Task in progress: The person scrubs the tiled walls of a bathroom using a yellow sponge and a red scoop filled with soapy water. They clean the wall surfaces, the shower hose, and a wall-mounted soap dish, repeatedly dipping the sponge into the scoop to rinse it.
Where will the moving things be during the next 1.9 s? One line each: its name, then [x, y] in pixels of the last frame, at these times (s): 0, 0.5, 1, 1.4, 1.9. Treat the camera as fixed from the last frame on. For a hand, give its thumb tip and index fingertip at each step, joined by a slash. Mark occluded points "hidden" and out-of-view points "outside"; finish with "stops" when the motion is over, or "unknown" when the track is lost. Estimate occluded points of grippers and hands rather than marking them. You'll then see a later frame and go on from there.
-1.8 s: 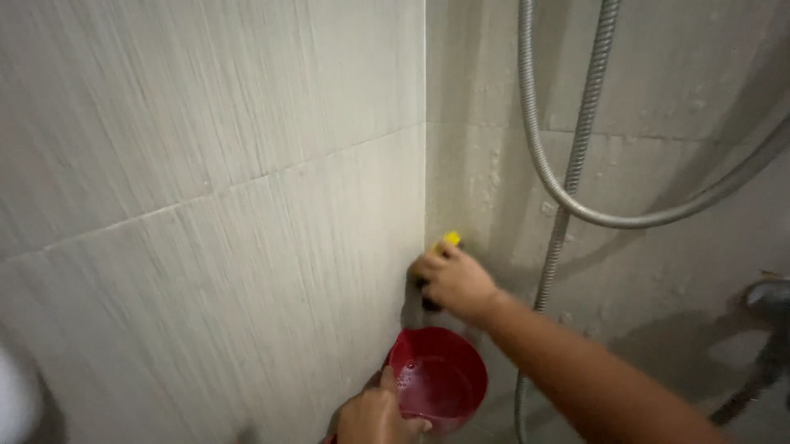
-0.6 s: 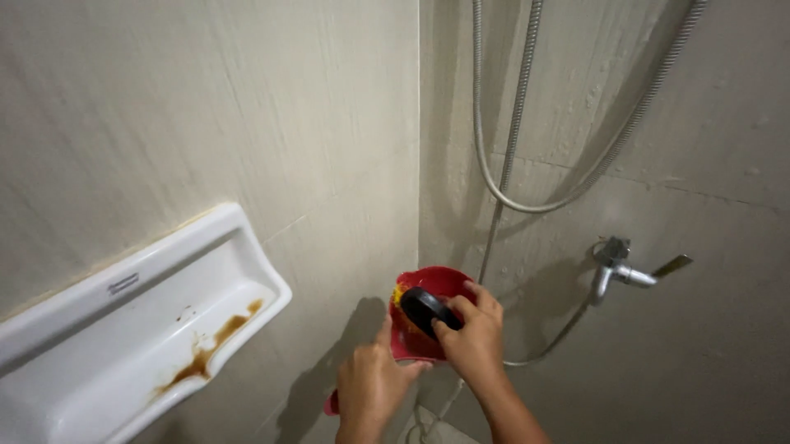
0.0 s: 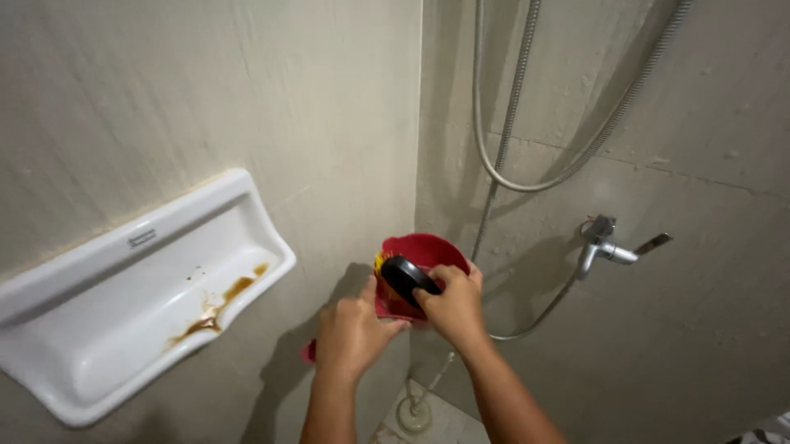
red plastic water scoop: [420, 279] [424, 254] [409, 258] [401, 268] [394, 278]
black scrub brush with yellow bristles: [410, 282] [408, 260] [391, 269] [389, 287] [374, 283]
left hand: [409, 330]/[368, 278] [420, 304]/[377, 261] [413, 307]/[379, 288] [402, 321]/[373, 312] [395, 324]/[370, 326]
right hand: [419, 296]/[430, 280] [421, 273]/[425, 253] [395, 291]/[393, 267] [390, 308]/[375, 275] [384, 298]/[373, 284]

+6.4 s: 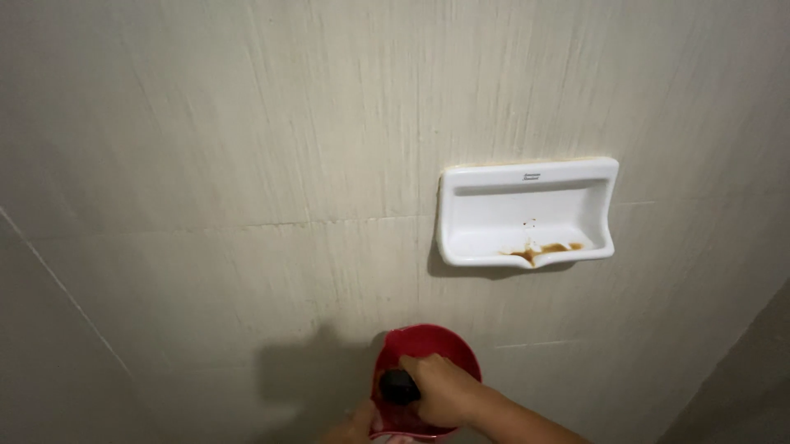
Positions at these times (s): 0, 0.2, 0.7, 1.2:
red plastic water scoop: [425, 377] [420, 363] [429, 371] [451, 382]
black scrub brush with yellow bristles: [407, 386] [394, 370] [402, 357] [435, 363]
left hand: [400, 435]/[380, 408] [392, 430]/[373, 399] [397, 429]/[377, 396] [430, 443]/[410, 410]
right hand: [425, 403]/[413, 380] [408, 389]/[401, 360] [413, 383]/[408, 356] [448, 403]/[448, 357]

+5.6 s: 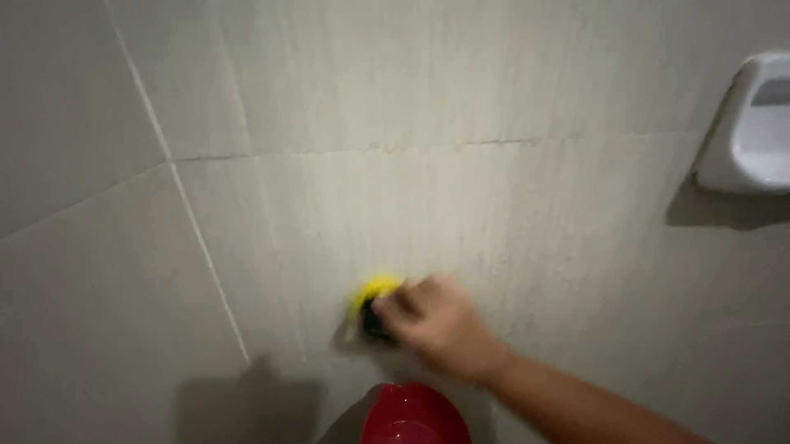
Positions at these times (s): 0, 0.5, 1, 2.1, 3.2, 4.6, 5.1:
red plastic water scoop: hidden hidden [634, 392] [698, 369] [551, 381] outside outside
black scrub brush with yellow bristles: [383, 312] [523, 311] [670, 329] [703, 351] [493, 275] outside outside
right hand: [400, 326]/[378, 300] [544, 339]/[515, 294] [683, 378]/[655, 309] [731, 394]/[697, 326] [523, 301]/[497, 265] outside outside/[789, 339]

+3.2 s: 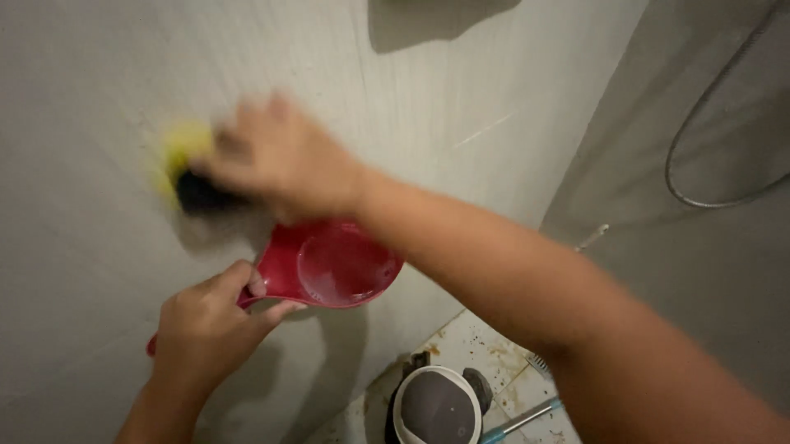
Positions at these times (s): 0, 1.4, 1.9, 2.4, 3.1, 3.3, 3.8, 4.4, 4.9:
red plastic water scoop: [333, 259] [479, 169] [495, 172] [487, 133] [475, 38] outside outside [230, 58] [376, 113]
black scrub brush with yellow bristles: [204, 175] outside [485, 182] [439, 162] [438, 62] [411, 22] outside [193, 43] outside
left hand: [298, 309]/[252, 294] [447, 275]/[361, 245] [474, 262]/[406, 215] [442, 225]/[346, 157] [436, 126]/[290, 34] [378, 95]/outside [107, 29]/outside [147, 148]/outside [334, 202]/[239, 121]
right hand: [268, 189]/[193, 161] [500, 56]/outside [527, 194]/[481, 151] [475, 163]/[432, 117] [483, 86]/outside [487, 19]/outside outside [208, 41]/[217, 17] outside

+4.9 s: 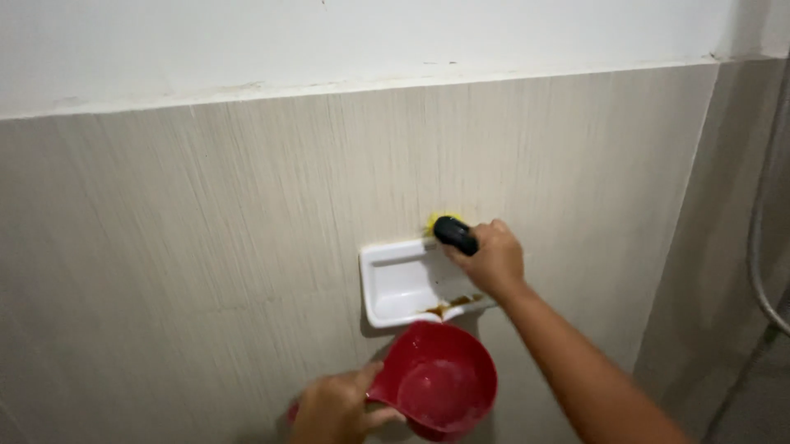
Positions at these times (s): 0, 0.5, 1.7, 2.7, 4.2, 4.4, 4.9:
red plastic water scoop: [437, 380] [422, 368] [433, 360] [442, 368] stops
black scrub brush with yellow bristles: [457, 236] [477, 229] [445, 278] [425, 291] [435, 305] [420, 293] [431, 299]
left hand: [400, 423]/[375, 364] [394, 409]/[371, 363] [404, 384]/[385, 349] [417, 404]/[394, 354] [417, 405]/[387, 371] [416, 409]/[388, 369] [416, 402]/[388, 369]
right hand: [448, 253]/[470, 248] [463, 242]/[479, 240] [440, 300]/[449, 280] [409, 308]/[429, 294] [413, 308]/[436, 298] [417, 300]/[427, 292] [428, 316]/[448, 305]

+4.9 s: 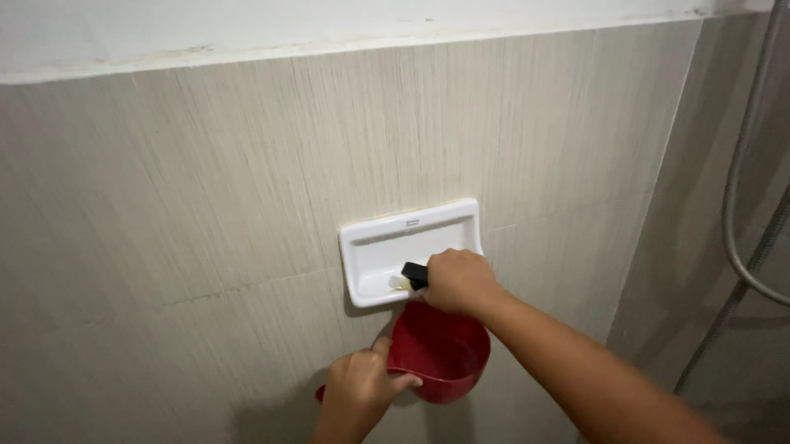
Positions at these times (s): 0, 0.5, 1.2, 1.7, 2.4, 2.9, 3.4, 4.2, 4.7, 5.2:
red plastic water scoop: [437, 353] [431, 360] [433, 358] [441, 349] [447, 356] [454, 353] [435, 351] [444, 349] [440, 354] [432, 350]
black scrub brush with yellow bristles: [426, 280] [387, 280] [390, 282] [441, 260] [423, 271] [461, 248] [400, 270] [419, 270] [393, 271] [402, 216]
left hand: [419, 389]/[385, 358] [414, 395]/[380, 363] [416, 394]/[383, 341] [420, 385]/[385, 343] [435, 386]/[399, 357] [437, 391]/[400, 353] [419, 389]/[381, 355] [426, 389]/[389, 351] [427, 389]/[389, 341] [416, 389]/[380, 338]
right hand: [424, 299]/[444, 285] [380, 293]/[397, 278] [373, 301]/[375, 282] [446, 279]/[455, 271] [414, 282]/[430, 282] [452, 264]/[468, 260] [389, 281]/[403, 267] [417, 279]/[431, 270] [399, 295]/[397, 280] [403, 237]/[409, 229]

